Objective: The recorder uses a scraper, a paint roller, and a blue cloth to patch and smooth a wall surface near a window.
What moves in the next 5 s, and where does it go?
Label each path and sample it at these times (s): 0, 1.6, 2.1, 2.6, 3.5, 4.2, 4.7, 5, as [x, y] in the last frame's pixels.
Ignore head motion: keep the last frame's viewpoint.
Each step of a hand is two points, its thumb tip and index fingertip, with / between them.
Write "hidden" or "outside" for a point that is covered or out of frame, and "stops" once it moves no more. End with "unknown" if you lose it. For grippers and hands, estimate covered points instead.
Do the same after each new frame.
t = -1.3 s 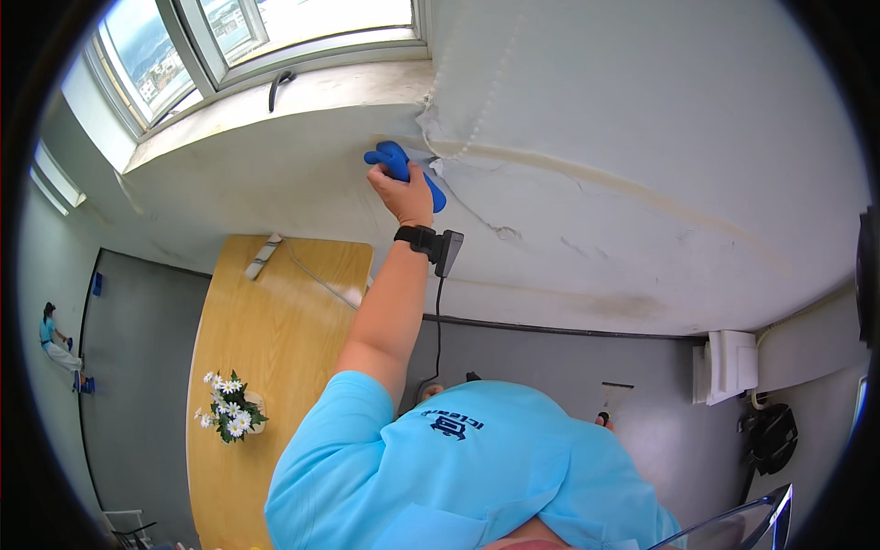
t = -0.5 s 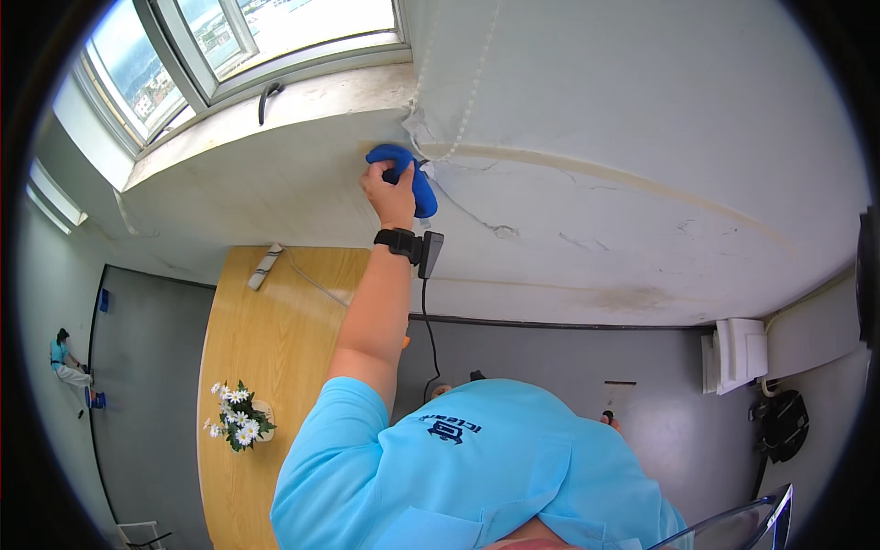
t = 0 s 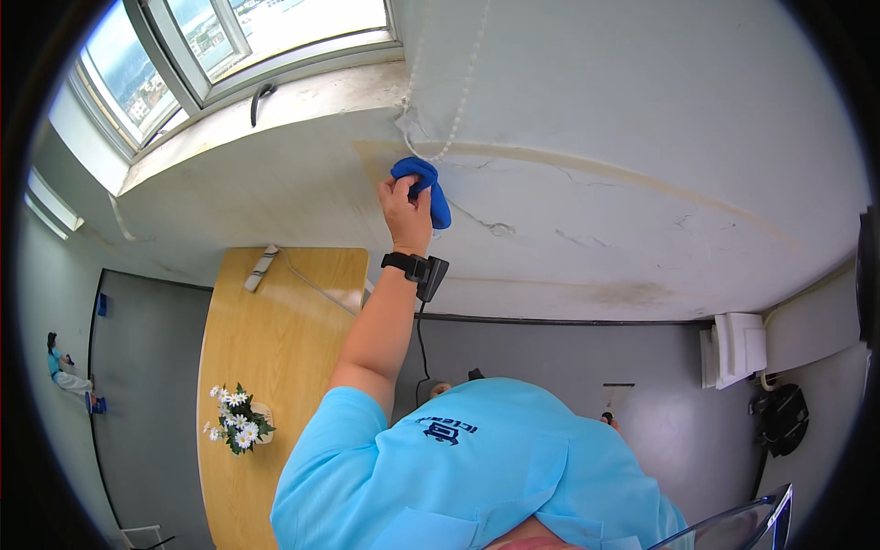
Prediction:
blue cloth: [422, 184] [477, 183] [515, 185] [563, 189] [629, 200] [617, 227] [591, 247] [583, 253]
metal scraper with black handle: [615, 399] hidden hidden [627, 429] [624, 443] [618, 451] stops
left hand: [426, 189]/[418, 180] [476, 189]/[471, 176] [515, 189]/[511, 177] [563, 196]/[563, 185] [621, 211]/[627, 202] [614, 235]/[618, 228] [591, 257]/[594, 254] [583, 264]/[585, 261]

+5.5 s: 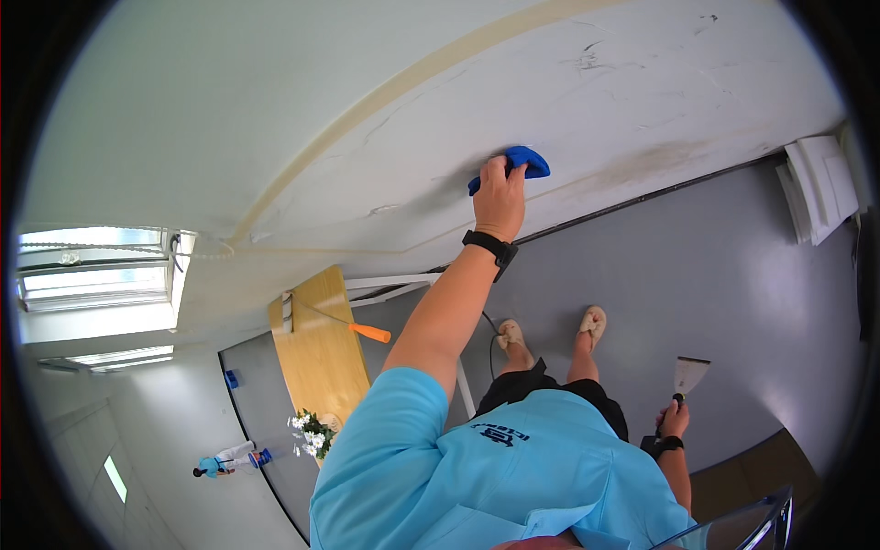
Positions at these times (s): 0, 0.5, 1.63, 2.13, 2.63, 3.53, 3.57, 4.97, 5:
blue cloth: [514, 165] [473, 170] [392, 212] [338, 231] [330, 244] [434, 257] [433, 256] [420, 202] [418, 204]
metal scraper with black handle: [685, 381] [689, 378] [665, 365] [640, 368] [623, 385] [635, 401] [636, 401] [639, 384] [639, 383]
left hand: [520, 177]/[521, 169] [476, 186]/[476, 174] [393, 215]/[380, 213] [341, 235]/[330, 232] [330, 245]/[323, 243] [425, 261]/[424, 257] [424, 257]/[424, 256] [408, 212]/[403, 206] [406, 210]/[401, 204]
right hand: [674, 399]/[670, 405] [678, 396]/[676, 403] [659, 390]/[658, 397] [636, 392]/[636, 398] [615, 409]/[615, 415] [624, 425]/[623, 431] [624, 427]/[623, 432] [631, 409]/[630, 413] [630, 409]/[630, 413]

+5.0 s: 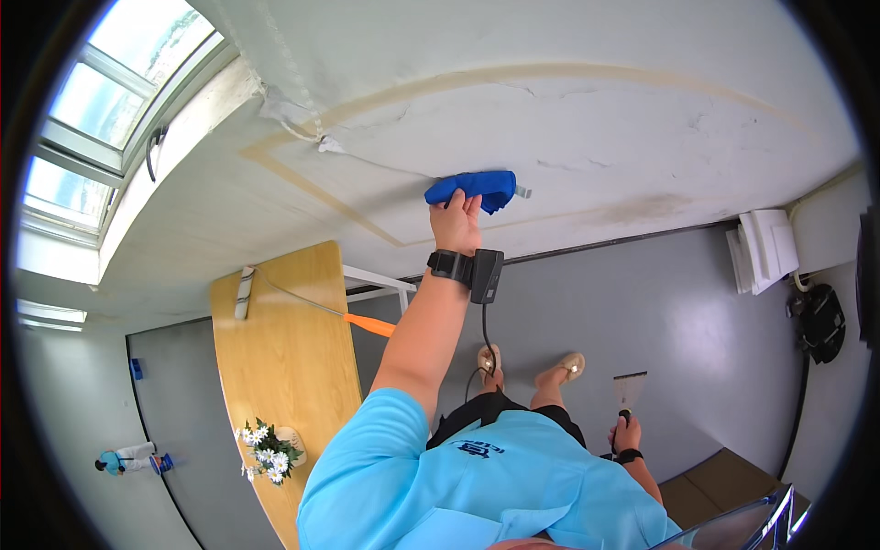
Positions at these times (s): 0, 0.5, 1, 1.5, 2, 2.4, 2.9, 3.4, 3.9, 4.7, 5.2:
blue cloth: [473, 190] [456, 165] [456, 132] [552, 91] [590, 115] [584, 158] [548, 175] [521, 178] [646, 124] [659, 107] [604, 139]
metal scraper with black handle: [627, 393] [628, 385] [630, 386] [636, 392] [637, 392] [635, 400] [634, 411] [631, 409] [632, 398] [624, 404] [621, 406]
left hand: [459, 192]/[452, 185] [442, 162]/[428, 159] [453, 128]/[434, 118] [543, 115]/[555, 94] [580, 129]/[592, 117] [582, 170]/[590, 165] [556, 187]/[559, 184] [533, 195]/[532, 193] [639, 138]/[648, 133] [653, 112]/[660, 110] [607, 151]/[608, 149]

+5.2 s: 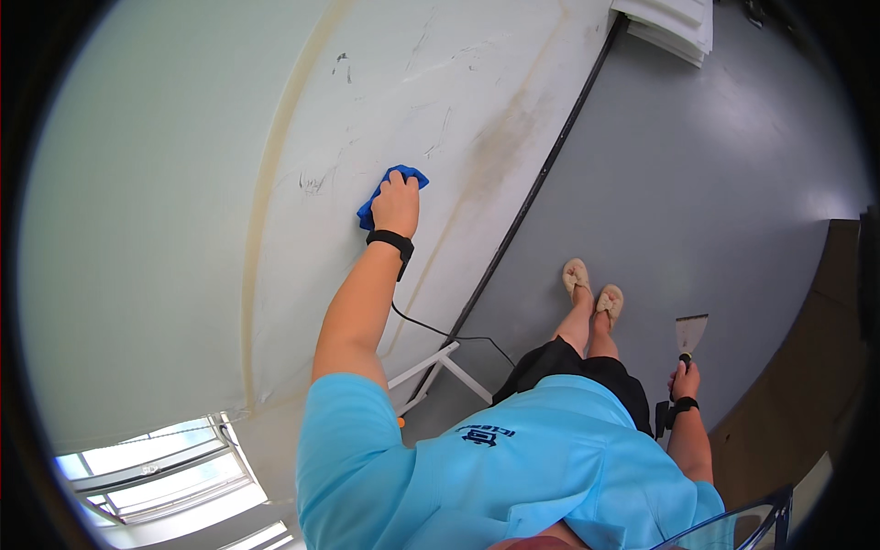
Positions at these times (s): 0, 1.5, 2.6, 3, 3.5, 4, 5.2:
blue cloth: [393, 190] [418, 135] [392, 90] [428, 122] [450, 150] [463, 158] [507, 59]
left hand: [407, 193]/[406, 189] [429, 146]/[430, 143] [391, 112]/[405, 89] [435, 147]/[445, 132] [462, 171]/[465, 157] [471, 177]/[474, 164] [513, 79]/[521, 65]
right hand: [682, 361]/[680, 366] [674, 359]/[671, 364] [671, 356]/[670, 361] [669, 353]/[666, 357] [667, 355]/[663, 361] stops

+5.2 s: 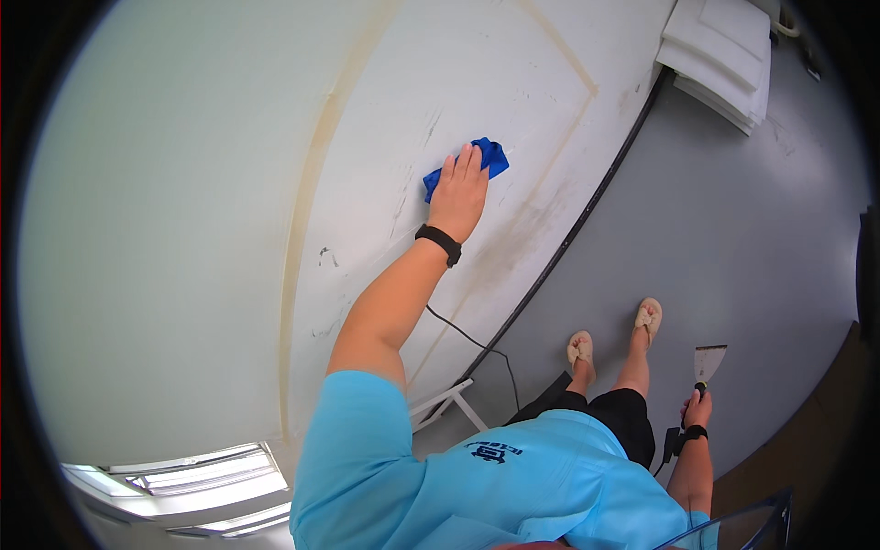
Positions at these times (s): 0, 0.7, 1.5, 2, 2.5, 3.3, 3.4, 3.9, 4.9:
blue cloth: [467, 166] [370, 125] [400, 44] outside [511, 33] [534, 108] [529, 116] [510, 170] [455, 235]
left hand: [477, 184]/[481, 167] [369, 154]/[377, 117] [409, 68]/[415, 33] [448, 6]/outside [523, 48]/[526, 33] [548, 123]/[546, 114] [546, 131]/[543, 122] [522, 186]/[519, 176] [469, 252]/[468, 243]

